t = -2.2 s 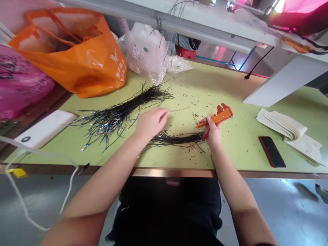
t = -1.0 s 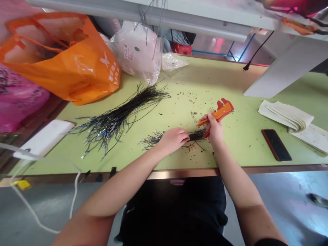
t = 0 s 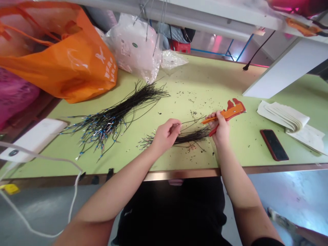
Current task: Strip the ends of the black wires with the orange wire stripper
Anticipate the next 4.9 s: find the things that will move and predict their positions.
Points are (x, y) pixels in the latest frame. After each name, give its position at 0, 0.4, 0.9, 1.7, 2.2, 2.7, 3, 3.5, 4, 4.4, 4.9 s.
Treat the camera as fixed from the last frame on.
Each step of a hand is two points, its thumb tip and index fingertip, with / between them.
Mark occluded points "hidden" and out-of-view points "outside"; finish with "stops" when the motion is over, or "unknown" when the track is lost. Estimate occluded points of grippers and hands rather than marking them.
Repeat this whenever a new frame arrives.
orange wire stripper: (227, 114) (193, 121) (179, 138) (176, 143) (203, 128) (209, 126) (205, 126) (205, 123) (201, 122) (192, 128) (188, 128)
thin black wire: (178, 125) (177, 124) (161, 113) (68, 67) (164, 124) (163, 126) (168, 126) (158, 134) (156, 132) (158, 134) (161, 133)
left hand: (182, 126)/(181, 126) (183, 123)/(181, 125) (165, 108)/(161, 113) (82, 66)/(97, 80) (166, 126)/(167, 126) (165, 127)/(165, 128) (174, 128)/(175, 126) (178, 123)/(178, 123) (172, 120)/(175, 120) (178, 124)/(180, 126) (182, 125)/(182, 130)
right hand: (217, 111)/(217, 115) (186, 128)/(185, 126) (181, 142)/(176, 134) (181, 141)/(180, 141) (191, 130)/(191, 124) (195, 127)/(194, 124) (191, 127)/(191, 129) (202, 128)/(197, 131) (195, 128)/(190, 127) (185, 134)/(185, 135) (184, 137)/(180, 135)

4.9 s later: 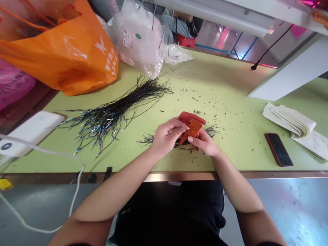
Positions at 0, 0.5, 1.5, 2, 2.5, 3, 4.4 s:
thin black wire: (165, 134) (163, 130) (155, 133) (155, 133) (155, 132) (154, 133) (158, 135)
left hand: (188, 127)/(186, 131) (183, 120)/(183, 122) (172, 120)/(177, 123) (173, 120)/(177, 123) (173, 120)/(176, 123) (172, 119)/(175, 123) (180, 125)/(183, 125)
right hand: (188, 139)/(184, 136) (189, 137)/(184, 135) (194, 139)/(188, 143) (194, 137)/(190, 144) (193, 135)/(192, 145) (191, 136)/(194, 147) (195, 133)/(185, 135)

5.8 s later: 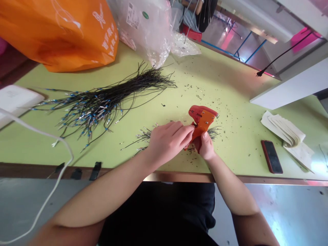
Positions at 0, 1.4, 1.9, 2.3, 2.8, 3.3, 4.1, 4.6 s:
orange wire stripper: (202, 124) (216, 120) (223, 120) (236, 119) (233, 118) (234, 118) (237, 119) (224, 119)
thin black wire: (163, 135) (167, 134) (169, 133) (164, 116) (139, 89) hidden hidden hidden
thin black wire: hidden hidden hidden hidden hidden (178, 133) (179, 127) (143, 93)
left hand: (189, 129)/(192, 130) (190, 130)/(192, 131) (193, 130)/(194, 128) (173, 114)/(172, 114) (155, 95)/(153, 84) (185, 135)/(179, 135) (181, 128)/(177, 129) (148, 87)/(147, 97)
right hand: (204, 132)/(188, 139) (202, 127)/(198, 125) (204, 125)/(205, 123) (221, 118)/(223, 117) (219, 120)/(219, 118) (220, 120)/(220, 118) (224, 121)/(222, 119) (212, 125)/(210, 121)

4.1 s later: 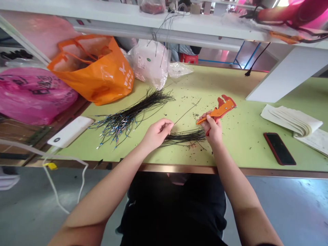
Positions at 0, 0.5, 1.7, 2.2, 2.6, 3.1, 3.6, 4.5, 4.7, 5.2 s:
orange wire stripper: (218, 112) (207, 114) (210, 115) (211, 116) (204, 116) (194, 126) (193, 126) (191, 126) (190, 124) (210, 116)
thin black wire: (172, 125) (143, 105) (162, 131) (172, 132) (166, 124) (160, 125) (161, 125) (160, 125) (159, 125) (145, 111)
left hand: (173, 125)/(172, 128) (146, 101)/(146, 107) (158, 132)/(161, 134) (184, 130)/(185, 130) (178, 116)/(180, 120) (171, 119)/(176, 121) (172, 118)/(175, 121) (171, 118)/(175, 121) (171, 117)/(174, 121) (148, 106)/(154, 108)
right hand: (207, 115)/(208, 115) (198, 120)/(198, 118) (198, 122)/(198, 119) (194, 123)/(195, 122) (202, 122)/(195, 125) (196, 135)/(187, 140) (191, 134)/(187, 139) (189, 133)/(188, 140) (187, 130)/(188, 141) (209, 122)/(201, 131)

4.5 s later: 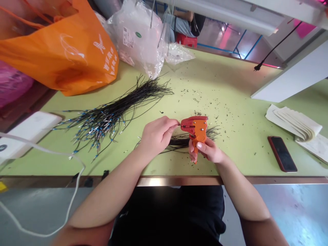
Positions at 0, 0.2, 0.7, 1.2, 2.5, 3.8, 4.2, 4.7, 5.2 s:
orange wire stripper: (198, 133) (196, 131) (225, 124) (205, 125) (197, 125) (202, 125) (214, 120) (221, 119) (225, 117)
thin black wire: (159, 133) (157, 132) (136, 113) (160, 136) (160, 139) (162, 140) (166, 137) (170, 138) (130, 98)
left hand: (174, 124)/(177, 127) (173, 122)/(176, 126) (142, 106)/(149, 108) (182, 127)/(184, 125) (183, 130)/(185, 131) (186, 132)/(188, 134) (188, 132)/(189, 133) (189, 135)/(191, 131) (138, 97)/(139, 94)
right hand: (196, 144)/(193, 151) (193, 140)/(192, 150) (224, 133)/(210, 141) (202, 136)/(191, 134) (196, 134)/(186, 130) (200, 132)/(193, 143) (197, 129)/(197, 129) (203, 125)/(204, 124) (211, 122)/(210, 120)

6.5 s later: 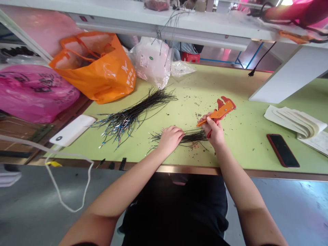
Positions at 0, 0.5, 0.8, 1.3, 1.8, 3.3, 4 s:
orange wire stripper: (218, 113) (218, 113) (228, 113) (216, 114) (211, 114) (207, 118) (211, 115)
thin black wire: hidden hidden (178, 127) (169, 124) (168, 125) (167, 125) (164, 129)
left hand: (184, 135)/(185, 135) (185, 137)/(185, 137) (177, 129)/(179, 128) (166, 126)/(168, 125) (166, 127)/(168, 126) (183, 120)/(183, 122) (183, 121)/(185, 122)
right hand: (207, 118)/(208, 116) (208, 118)/(208, 116) (216, 116)/(216, 115) (209, 118)/(204, 117) (199, 123)/(200, 120) (208, 126)/(197, 127) (210, 122)/(200, 121)

